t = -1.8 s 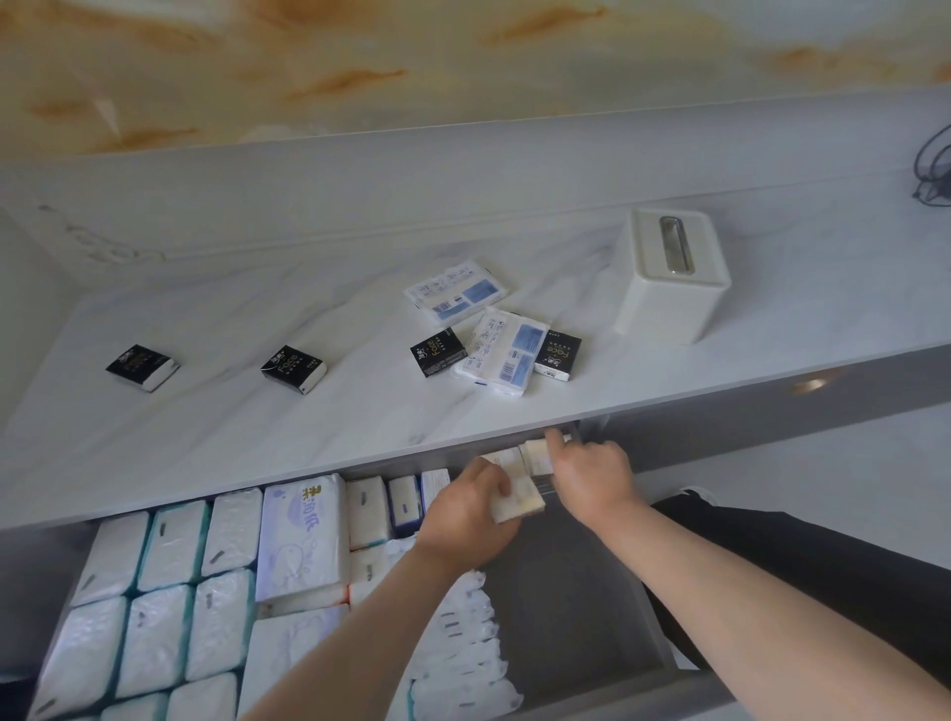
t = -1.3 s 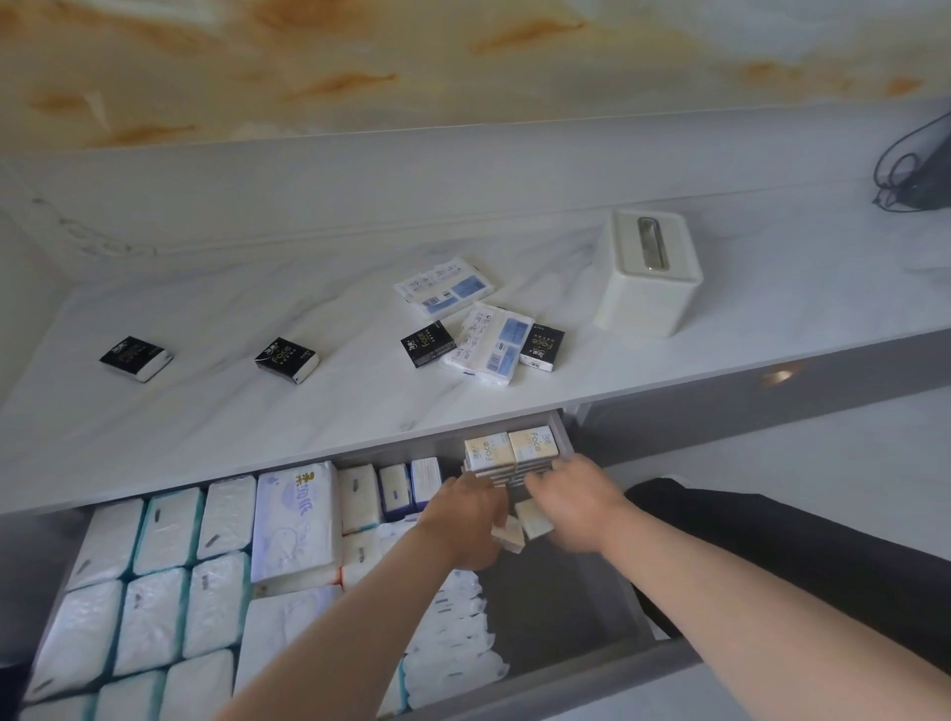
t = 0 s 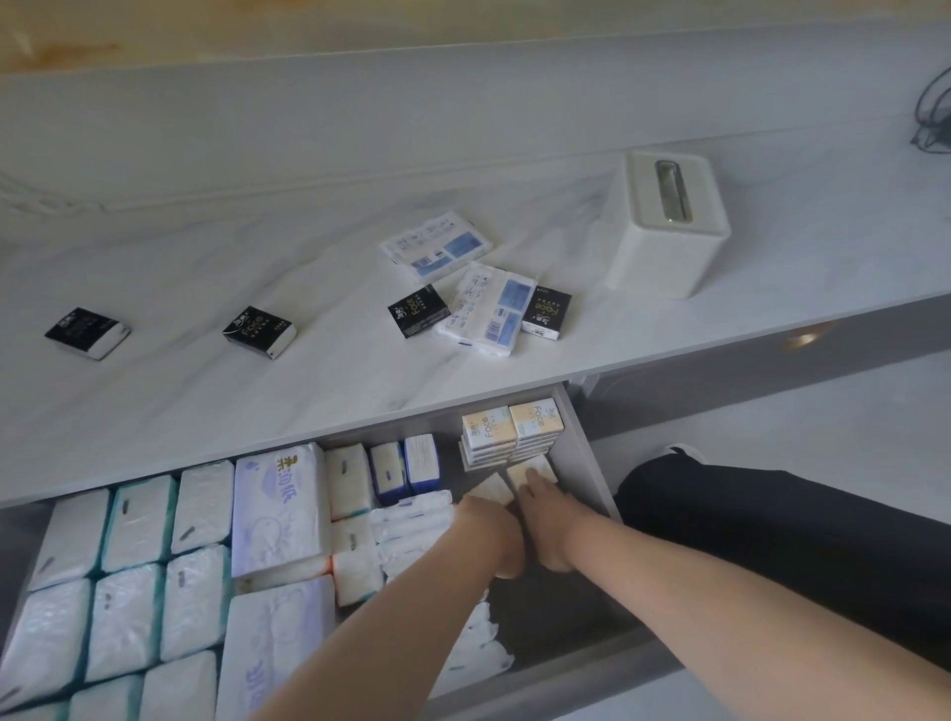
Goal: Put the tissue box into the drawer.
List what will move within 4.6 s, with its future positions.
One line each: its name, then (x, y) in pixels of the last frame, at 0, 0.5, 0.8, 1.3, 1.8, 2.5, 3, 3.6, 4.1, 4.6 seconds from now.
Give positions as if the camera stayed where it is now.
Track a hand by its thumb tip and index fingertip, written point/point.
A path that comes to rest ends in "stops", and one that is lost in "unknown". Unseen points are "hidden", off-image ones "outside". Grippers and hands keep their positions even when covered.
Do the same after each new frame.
small black tissue pack: (419, 311) (419, 311) (419, 311) (419, 311) (431, 307) (202, 325) (119, 320) (245, 358) (420, 453) (515, 509)
small black tissue pack: (545, 311) (545, 311) (545, 311) (545, 311) (537, 309) (285, 312) (226, 327) (325, 361) (486, 442) (538, 499)
small black tissue pack: (88, 333) (88, 333) (88, 333) (88, 333) (88, 333) (88, 333) (114, 340) (250, 382) (426, 478) (513, 528)
small black tissue pack: (260, 332) (260, 332) (260, 332) (260, 332) (260, 332) (260, 332) (224, 341) (323, 374) (473, 457) hidden
left hand: (503, 548)/(498, 529) (490, 532)/(490, 500) (496, 508)/(486, 502) (459, 371)/(465, 376) (420, 318)/(415, 306) (187, 349)/(185, 326) (79, 354)/(96, 304) (221, 385)/(233, 330) (402, 492)/(425, 452) (493, 528)/(503, 488)
right hand: (552, 538)/(525, 484) (540, 526)/(505, 481) (544, 528)/(500, 486) (537, 367)/(525, 364) (531, 329)/(541, 288) (251, 314)/(296, 297) (242, 351)/(228, 297) (356, 379)/(320, 319) (507, 451)/(471, 427) (578, 501)/(563, 470)

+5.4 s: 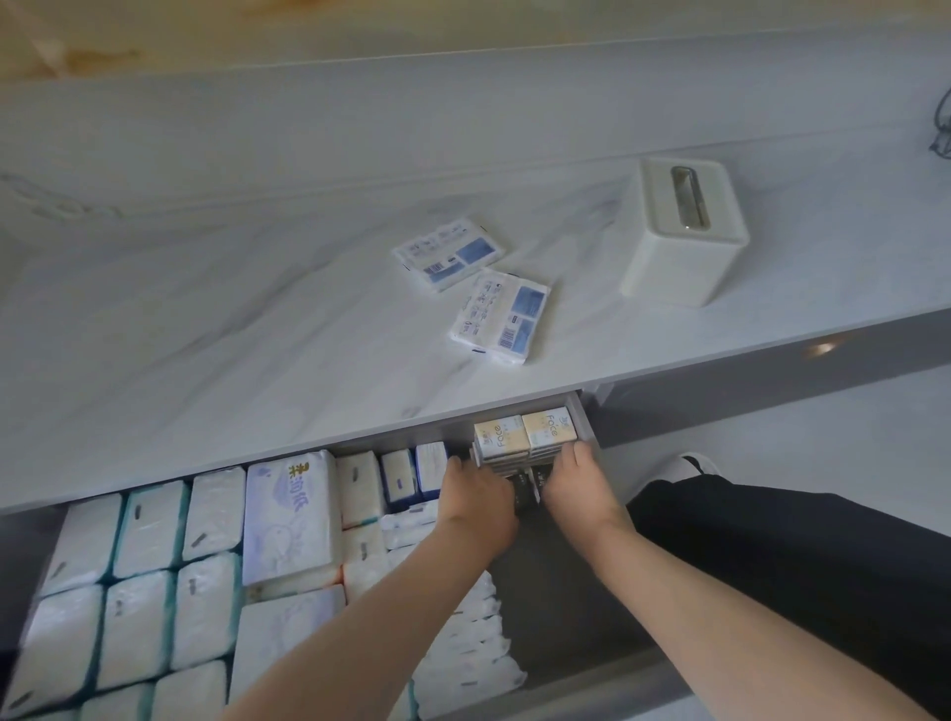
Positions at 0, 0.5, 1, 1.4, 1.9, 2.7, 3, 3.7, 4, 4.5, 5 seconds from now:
white and blue wipes packet: (501, 315) (501, 315) (501, 315) (501, 315) (501, 315) (501, 315) (501, 315) (501, 315) (501, 315) (438, 343) (388, 370)
small yellow-white tissue pack: (501, 436) (501, 436) (501, 436) (501, 436) (507, 433) (504, 443) (520, 491) (522, 479) (510, 484) stops
small yellow-white tissue pack: (548, 427) (548, 427) (548, 427) (548, 427) (546, 426) (546, 424) (551, 484) (546, 471) (555, 470) stops
left hand: (506, 504)/(484, 497) (496, 514)/(502, 499) (490, 499)/(497, 504) (506, 504)/(485, 517) (488, 463)/(494, 433) (484, 476)/(488, 458) (492, 503)/(496, 493) (519, 489)/(498, 473) (507, 404)/(502, 416) (437, 421)/(436, 334) (384, 418)/(388, 364)
right hand: (575, 485)/(576, 480) (560, 524)/(549, 525) (525, 540)/(497, 506) (553, 503)/(534, 498) (577, 468)/(557, 431) (601, 455)/(583, 442) (598, 518)/(586, 497) (550, 481)/(547, 455) (550, 394)/(539, 389) (473, 352)/(437, 351) (417, 327)/(411, 244)

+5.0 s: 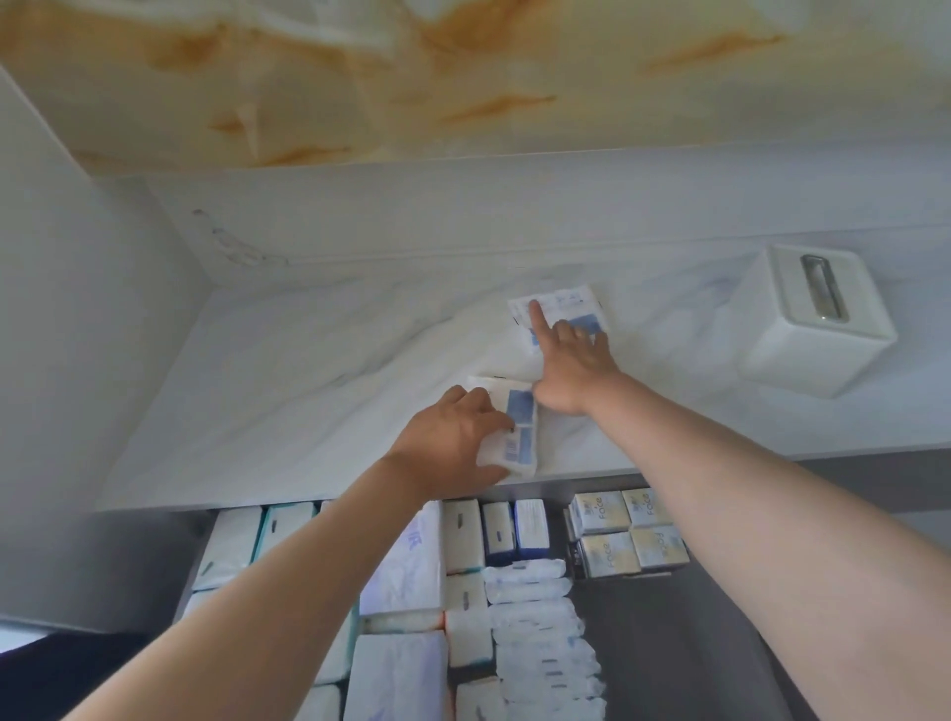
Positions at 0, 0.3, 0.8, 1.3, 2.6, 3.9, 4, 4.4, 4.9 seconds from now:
white and blue wipes packet: (502, 424) (482, 441) (468, 398) (431, 403) (524, 516) (519, 565) (519, 567) (526, 567) (526, 563)
white and blue wipes packet: (559, 317) (557, 320) (543, 326) (517, 408) (546, 500) (524, 554) (524, 557) (529, 557) (529, 551)
left hand: (505, 472)/(511, 420) (456, 493)/(482, 440) (442, 402)/(453, 386) (400, 376)/(408, 358) (502, 581)/(509, 553) (502, 564)/(500, 535) (500, 572)/(499, 544) (503, 567)/(509, 528) (511, 574)/(512, 534)
right hand: (535, 386)/(537, 309) (534, 401)/(531, 354) (532, 396)/(526, 320) (507, 495)/(489, 420) (564, 522)/(543, 504) (555, 566)/(549, 569) (554, 573)/(542, 573) (566, 577)/(572, 582) (557, 568)/(555, 550)

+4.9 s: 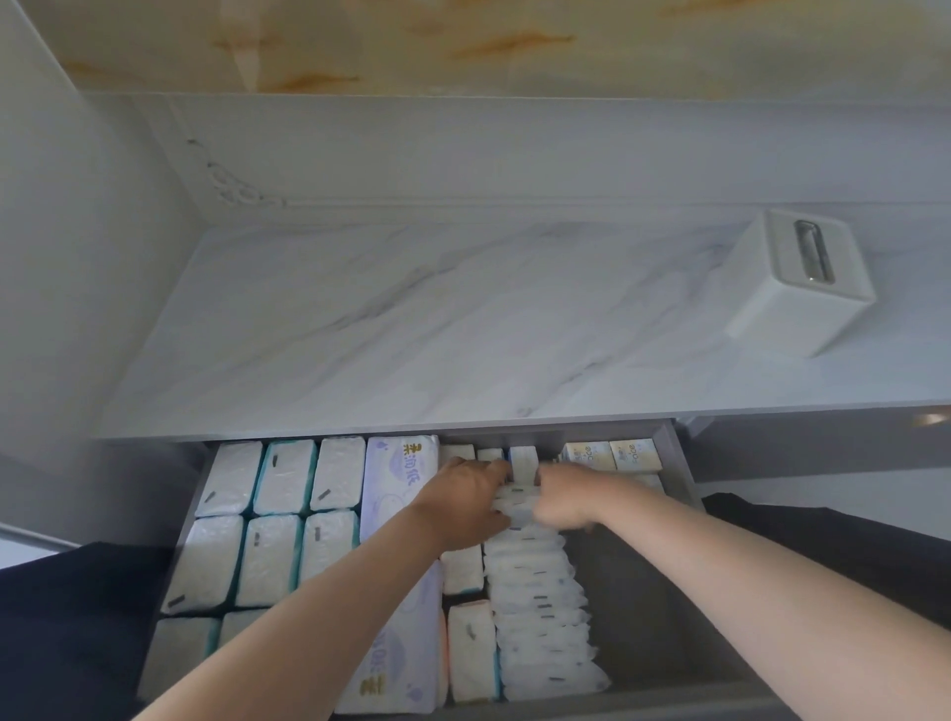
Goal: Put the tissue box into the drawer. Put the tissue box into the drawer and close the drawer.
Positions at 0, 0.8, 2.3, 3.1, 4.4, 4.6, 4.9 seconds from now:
cream tissue box with metal slot: (799, 279) (799, 279) (799, 279) (799, 279) (798, 277) (758, 280) (674, 289)
white and blue wipes packet: (516, 502) (509, 506) (526, 518) (531, 530) hidden hidden hidden
white and blue wipes packet: (519, 492) (511, 492) (523, 503) (535, 514) hidden hidden hidden
left hand: (503, 509)/(504, 474) (503, 487)/(493, 489) (510, 531)/(506, 513) (529, 565)/(523, 494) (769, 286)/(753, 257) (733, 271)/(703, 250) (658, 273)/(631, 269)
right hand: (546, 504)/(544, 490) (523, 483)/(529, 481) (529, 494)/(517, 481) (531, 547)/(551, 490) (787, 318)/(773, 269) (778, 321)/(739, 276) (719, 323)/(682, 288)

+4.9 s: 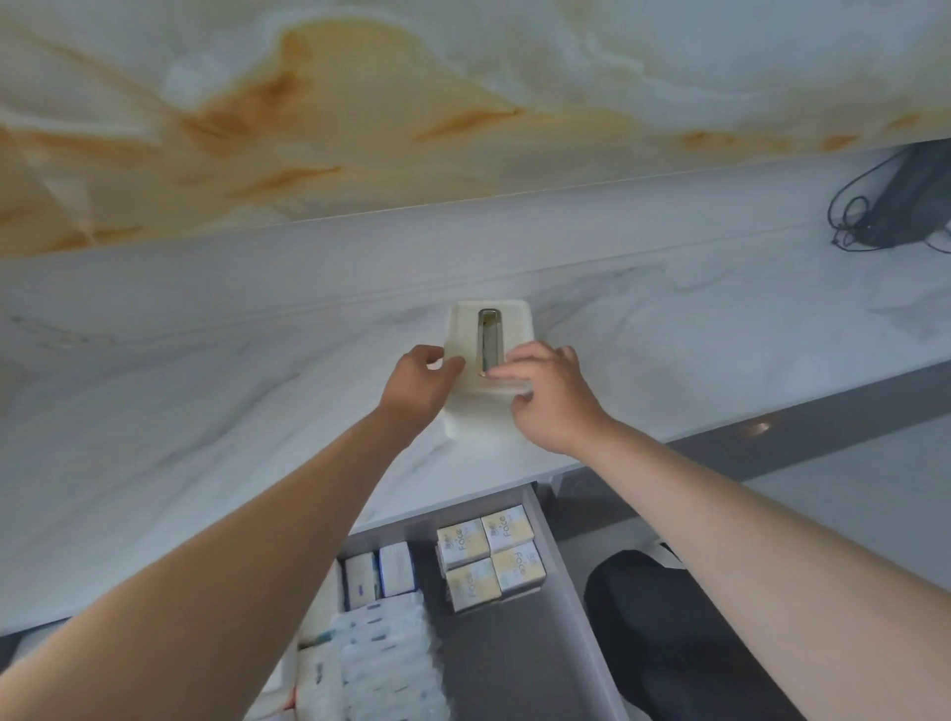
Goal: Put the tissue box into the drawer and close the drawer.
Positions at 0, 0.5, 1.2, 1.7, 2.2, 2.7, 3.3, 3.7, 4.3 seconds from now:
cream tissue box with metal slot: (489, 366) (422, 415) (393, 527) (501, 683) (526, 682) (534, 695) (524, 699) (518, 693) (513, 688)
left hand: (462, 358)/(448, 354) (381, 402)/(372, 388) (350, 506)/(336, 495) (454, 657)/(437, 552) (499, 633)/(485, 600) (504, 634)/(480, 584) (463, 642)/(469, 578) (429, 597)/(468, 575) (432, 604)/(459, 596)
right hand: (524, 394)/(487, 367) (453, 390)/(468, 397) (429, 523)/(423, 534) (555, 682)/(509, 552) (523, 575)/(529, 637) (496, 604)/(485, 563) (495, 653)/(481, 578) (489, 564)/(490, 572) (454, 594)/(478, 579)

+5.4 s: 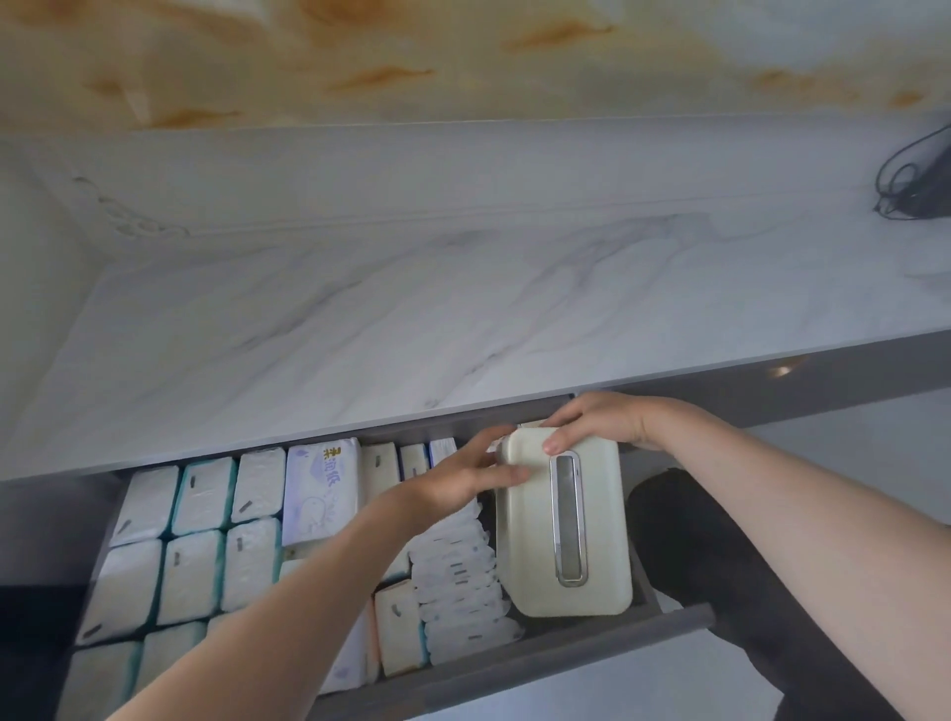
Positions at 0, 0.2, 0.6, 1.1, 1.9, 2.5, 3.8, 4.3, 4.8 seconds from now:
cream tissue box with metal slot: (563, 520) (576, 512) (585, 548) (559, 534) (567, 546) (567, 547) (557, 545) (557, 545) (537, 489)
gray drawer: (360, 553) (360, 553) (360, 553) (360, 553) (360, 553) (360, 553) (360, 553) (360, 553) (349, 497)
small yellow-white tissue pack: hidden hidden hidden hidden (510, 462) (510, 462) (510, 462) (510, 462) (495, 418)
small yellow-white tissue pack: hidden hidden hidden hidden (549, 455) (549, 455) (549, 455) (549, 455) (532, 415)
left hand: (532, 469)/(523, 432) (537, 456)/(524, 441) (530, 470)/(525, 509) (525, 512)/(517, 514) (550, 603)/(539, 470) (538, 576)/(543, 475) (543, 594)/(540, 538) (444, 712)/(447, 607) (431, 595)/(416, 554)
right hand: (544, 452)/(537, 446) (561, 415)/(555, 429) (583, 488)/(569, 508) (547, 481)/(544, 468) (583, 579)/(539, 453) (579, 577)/(553, 465) (552, 573)/(546, 511) (596, 674)/(568, 579) (553, 571)/(613, 552)

